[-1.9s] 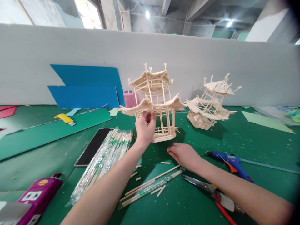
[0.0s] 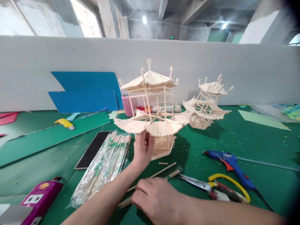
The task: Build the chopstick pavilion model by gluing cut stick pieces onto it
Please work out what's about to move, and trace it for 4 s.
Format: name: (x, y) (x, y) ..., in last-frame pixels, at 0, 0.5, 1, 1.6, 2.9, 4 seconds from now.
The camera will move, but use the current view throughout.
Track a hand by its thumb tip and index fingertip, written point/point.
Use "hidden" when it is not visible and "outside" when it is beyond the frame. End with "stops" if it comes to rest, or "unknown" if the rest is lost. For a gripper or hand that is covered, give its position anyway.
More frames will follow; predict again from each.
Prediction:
large chopstick pavilion model: (151, 114) (155, 115) (159, 116) stops
short cut chopstick piece: hidden hidden hidden (147, 184) (127, 183) (158, 176)
left hand: (151, 137)/(152, 136) (156, 142)/(155, 136) (157, 143)/(157, 139) (147, 184)/(150, 193) (129, 184)/(130, 188) (159, 175)/(159, 186)
right hand: (140, 208)/(138, 204) (150, 198)/(150, 202) (153, 193)/(153, 197) (145, 179)/(146, 184) (143, 179)/(143, 184) (162, 168)/(157, 165)

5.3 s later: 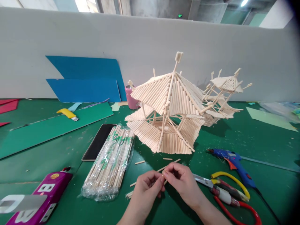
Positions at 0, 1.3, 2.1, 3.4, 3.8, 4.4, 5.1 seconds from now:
scissors with red and yellow handles: (216, 188) (216, 188) (221, 195) hidden hidden hidden (205, 193)
short cut chopstick piece: (163, 176) (164, 170) (153, 171) hidden hidden (153, 169) (161, 164)
short cut chopstick piece: (164, 174) (165, 168) (155, 168) hidden hidden (155, 167) (181, 164)
left hand: (168, 176)/(167, 187) (165, 170)/(168, 179) (155, 173)/(157, 176) (148, 180)/(154, 176) (148, 182)/(154, 177) (157, 170)/(157, 179) (164, 166)/(166, 170)
right hand: (164, 172)/(166, 180) (204, 173)/(199, 166) (241, 212)/(224, 187) unknown

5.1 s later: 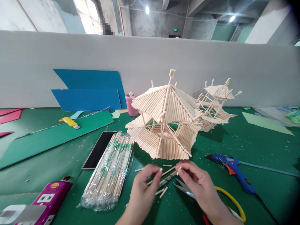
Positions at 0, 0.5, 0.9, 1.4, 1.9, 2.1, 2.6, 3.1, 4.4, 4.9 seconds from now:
large chopstick pavilion model: (164, 121) (165, 121) (164, 116) (157, 111) (153, 116) (153, 116) (156, 117) (154, 117) stops
short cut chopstick piece: (161, 170) hidden hidden hidden hidden hidden (158, 122) (156, 124) stops
short cut chopstick piece: (180, 169) hidden hidden hidden hidden hidden (172, 126) hidden hidden hidden
left hand: (163, 172)/(165, 176) (158, 157)/(163, 153) (159, 150)/(163, 146) (162, 128)/(162, 129) (160, 122)/(161, 125) (163, 123)/(163, 125) (161, 123)/(161, 125) (159, 125)/(159, 127) stops
right hand: (179, 171)/(175, 173) (182, 159)/(176, 152) (181, 152)/(175, 145) (179, 128)/(175, 128) (172, 123)/(170, 124) (173, 125)/(170, 126) (174, 126)/(171, 124) (168, 115)/(164, 114) (165, 116)/(165, 116) (164, 117)/(164, 117)

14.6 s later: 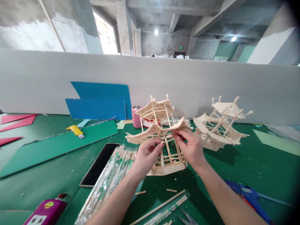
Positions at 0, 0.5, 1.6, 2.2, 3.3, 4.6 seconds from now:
short cut chopstick piece: (163, 142) (163, 142) (161, 142) (172, 162) (171, 168) (172, 168)
left hand: (166, 144)/(166, 146) (166, 144)/(166, 146) (162, 145)/(164, 146) (173, 167)/(177, 179) (177, 172)/(183, 175) (177, 173)/(181, 175)
right hand: (176, 135)/(171, 133) (175, 135)/(171, 133) (176, 135)/(173, 135) (179, 160)/(177, 166) (173, 167)/(173, 171) (177, 168)/(173, 171)

